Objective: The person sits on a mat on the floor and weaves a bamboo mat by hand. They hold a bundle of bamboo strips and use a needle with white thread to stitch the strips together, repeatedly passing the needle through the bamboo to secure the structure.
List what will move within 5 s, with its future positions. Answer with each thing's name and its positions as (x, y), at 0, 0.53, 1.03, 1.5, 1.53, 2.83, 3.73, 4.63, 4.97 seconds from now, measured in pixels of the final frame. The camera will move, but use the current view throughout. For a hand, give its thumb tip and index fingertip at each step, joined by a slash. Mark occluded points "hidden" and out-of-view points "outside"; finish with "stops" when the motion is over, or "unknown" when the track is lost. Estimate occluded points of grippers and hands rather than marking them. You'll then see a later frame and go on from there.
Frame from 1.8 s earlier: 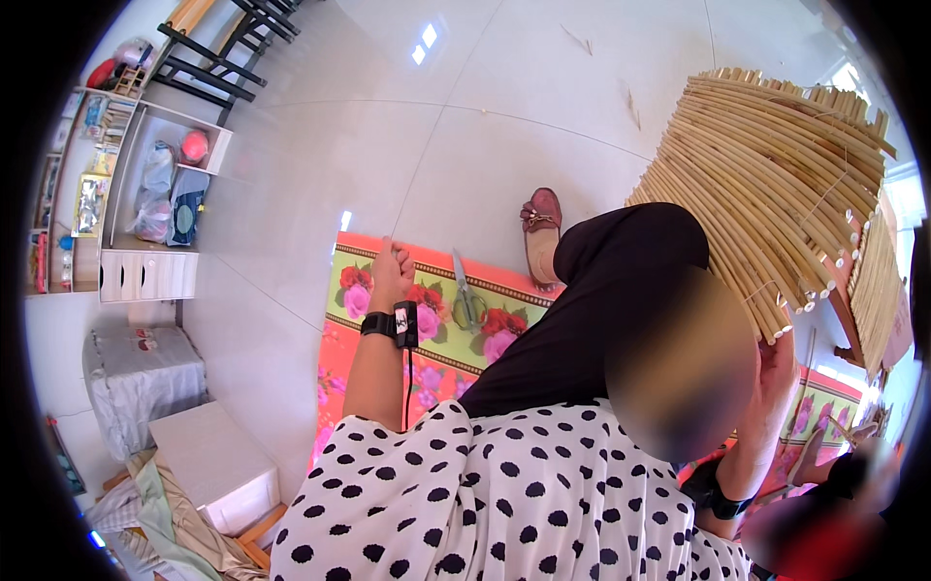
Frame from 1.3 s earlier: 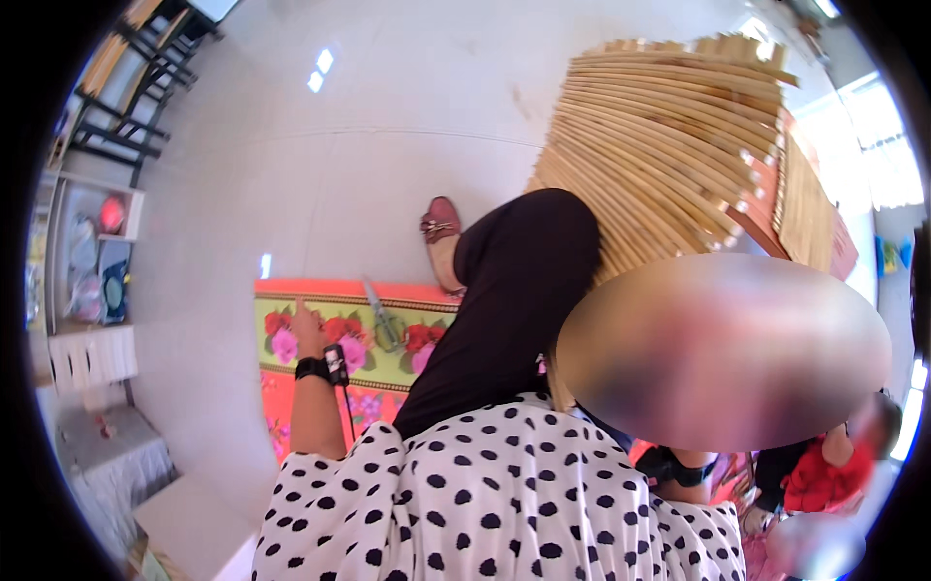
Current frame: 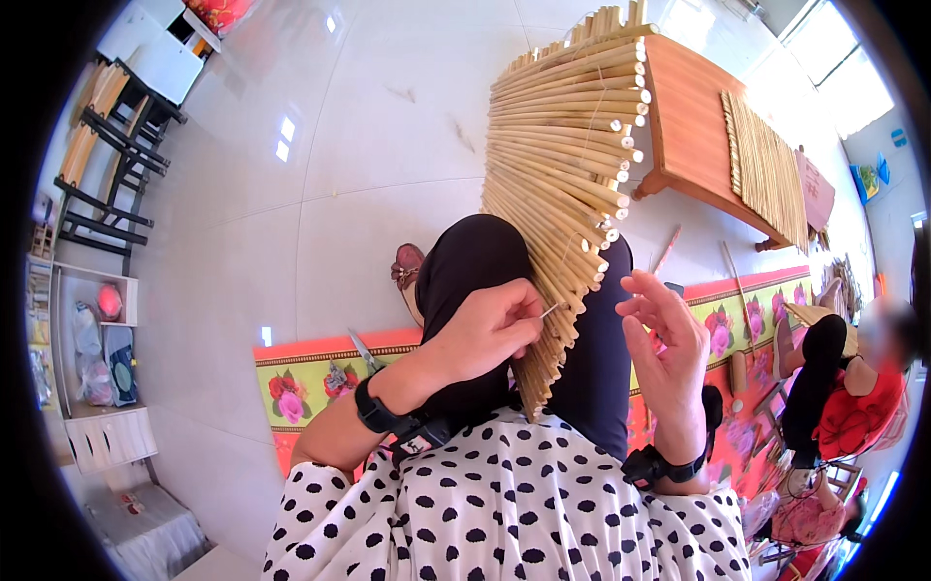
needle with white thread: (548, 311) (464, 321) (336, 252) (503, 295) (507, 297) (456, 289) (444, 282) (465, 288) (497, 286)
left hand: (538, 325)/(533, 324) (451, 326)/(447, 321) (329, 259)/(329, 257) (507, 313)/(516, 274) (510, 312)/(516, 280) (414, 290)/(411, 291) (389, 282)/(390, 277) (419, 293)/(422, 287) (483, 303)/(509, 255)
right hand: (628, 321)/(636, 277) (615, 320)/(623, 289) (606, 324)/(614, 294) (581, 317)/(589, 282) (579, 314)/(586, 282) (581, 297)/(590, 290) (581, 321)/(584, 319) (595, 316)/(598, 311) (582, 329)/(586, 314)

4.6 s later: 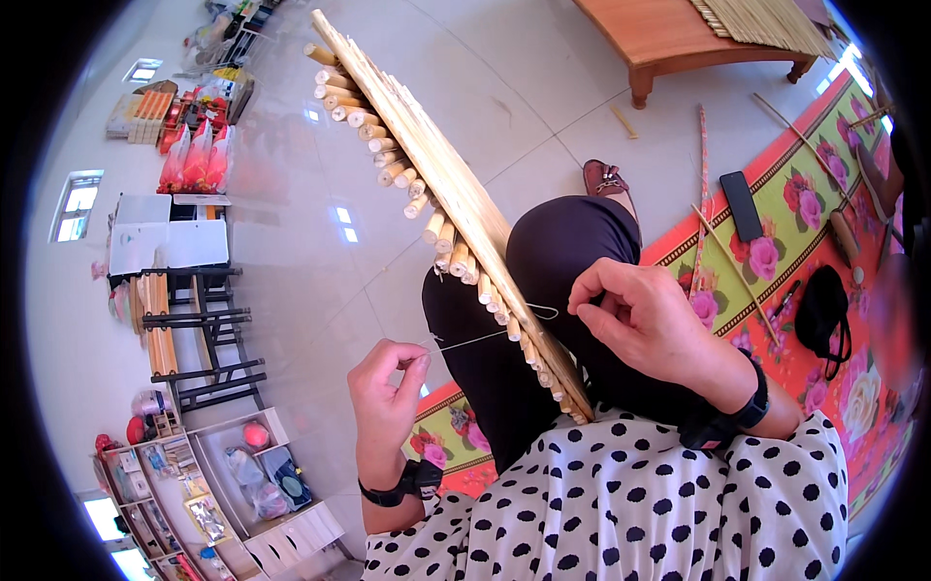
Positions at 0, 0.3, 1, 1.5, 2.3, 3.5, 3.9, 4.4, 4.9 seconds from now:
bamboo stick mat: (444, 211) (444, 211) (414, 231) (413, 222) (408, 219) (411, 223) (446, 225) (431, 197) (428, 201)
needle with white thread: (439, 347) (476, 327) (529, 294) (553, 285) (584, 293) (555, 289) (525, 344) (470, 347) (463, 353)
left hand: (422, 359)/(421, 354) (465, 351)/(460, 299) (440, 290)/(466, 331) (460, 297)/(478, 328) (473, 309)/(482, 337) (464, 306)/(475, 327) (484, 366)/(479, 362) (469, 364)/(441, 379) (430, 370)/(454, 380)
right hand: (585, 309)/(586, 303) (573, 332)/(569, 314) (549, 317)/(565, 297) (567, 321)/(564, 292) (566, 322)/(588, 320) (565, 324)/(586, 321) (567, 369)/(577, 344) (554, 369)/(561, 343) (539, 376)/(554, 334)

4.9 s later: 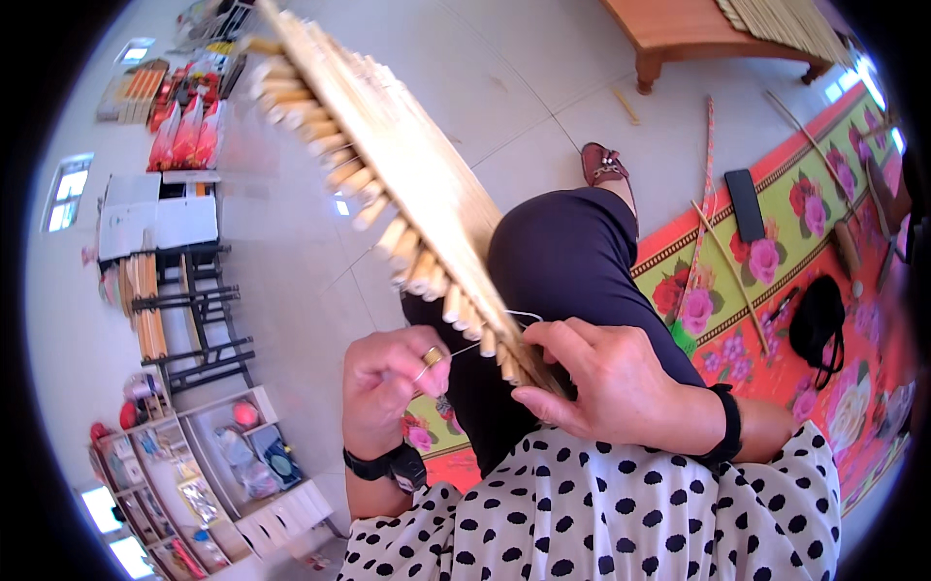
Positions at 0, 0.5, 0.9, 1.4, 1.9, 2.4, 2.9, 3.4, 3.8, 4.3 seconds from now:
bamboo stick mat: (407, 196) (438, 199) (426, 200) (424, 207) (402, 237) stops
needle with white thread: (444, 359) (516, 324) (549, 312) (432, 299) (407, 303) (298, 474) (364, 495) (309, 487) (273, 524) (249, 449)
left hand: (405, 388)/(433, 391) (434, 340)/(449, 362) (446, 339)/(461, 364) (361, 314)/(356, 299) (430, 284)/(430, 280) (363, 402)/(348, 404) (403, 457)/(395, 460) (358, 458)/(344, 458) (280, 510)/(288, 498) (267, 433)/(266, 429)
right hand: (523, 389)/(542, 346) (523, 330)/(549, 329) (557, 320)/(570, 317) (585, 311)/(606, 305) (604, 306)/(612, 316) (417, 422)/(362, 362) (530, 452)/(524, 451) (565, 485)/(561, 486) (498, 517)/(488, 510) (598, 334)/(590, 278)

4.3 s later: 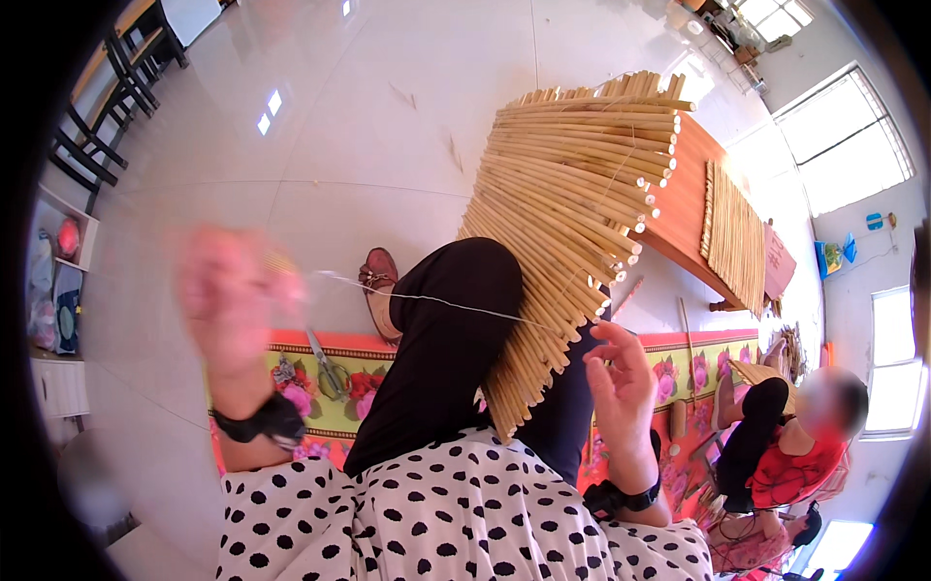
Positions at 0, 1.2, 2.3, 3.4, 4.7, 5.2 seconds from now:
bamboo stick mat: (567, 218) (571, 205) (580, 221) (576, 219) (534, 181) (521, 172)
needle with white thread: (313, 276) (538, 319) (550, 316) (551, 315) (518, 312) (536, 316)
left hand: (252, 273)/(253, 266) (509, 340)/(518, 330) (495, 332)/(512, 323) (499, 331)/(516, 322) (466, 315)/(471, 310) (464, 319)/(471, 310)
right hand: (590, 366)/(607, 329) (551, 367)/(577, 351) (534, 374)/(565, 333) (536, 383)/(567, 339) (499, 378)/(538, 331) (493, 380)/(531, 332)

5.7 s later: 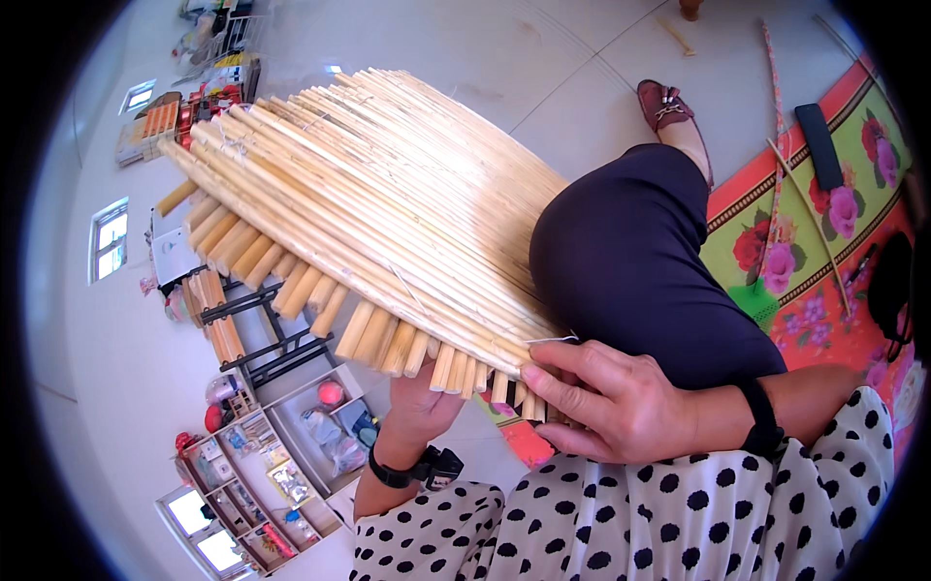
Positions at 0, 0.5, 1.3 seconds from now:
bamboo stick mat: (386, 240) (379, 245) (389, 212)
left hand: (477, 373)/(471, 342) (469, 391)/(465, 350) (497, 358)/(494, 335)
right hand: (548, 428)/(530, 367) (554, 425)/(529, 365) (561, 408)/(543, 348)

